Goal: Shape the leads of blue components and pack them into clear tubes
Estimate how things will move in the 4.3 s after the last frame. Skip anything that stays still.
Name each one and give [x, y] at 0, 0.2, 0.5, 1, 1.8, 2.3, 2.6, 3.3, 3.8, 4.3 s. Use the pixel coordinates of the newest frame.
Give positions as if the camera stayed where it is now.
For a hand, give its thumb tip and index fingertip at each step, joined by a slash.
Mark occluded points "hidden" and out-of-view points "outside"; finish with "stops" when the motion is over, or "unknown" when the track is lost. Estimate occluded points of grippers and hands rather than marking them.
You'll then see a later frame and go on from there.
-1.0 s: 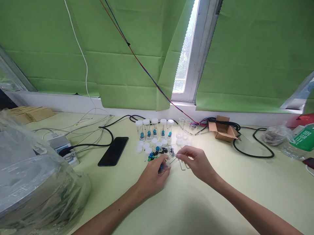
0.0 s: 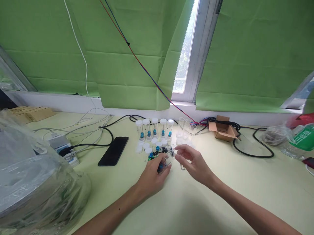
clear tube with blue component: [162, 165] [165, 166] [169, 167] [173, 165] [174, 162] [175, 161] stops
left hand: [170, 165]/[170, 161] [173, 167]/[172, 164] [175, 171]/[176, 163] [172, 166]/[173, 162] [155, 148]/[155, 150] [149, 150]/[148, 157] [152, 151]/[151, 158] [147, 151]/[151, 146] [150, 151]/[151, 148] [150, 152]/[151, 151]
right hand: [176, 156]/[175, 152] [171, 164]/[171, 156] [172, 165]/[173, 157] [174, 159]/[175, 153] [171, 170]/[177, 171] [173, 167]/[178, 168] [173, 166]/[175, 163] [174, 165]/[175, 162] stops

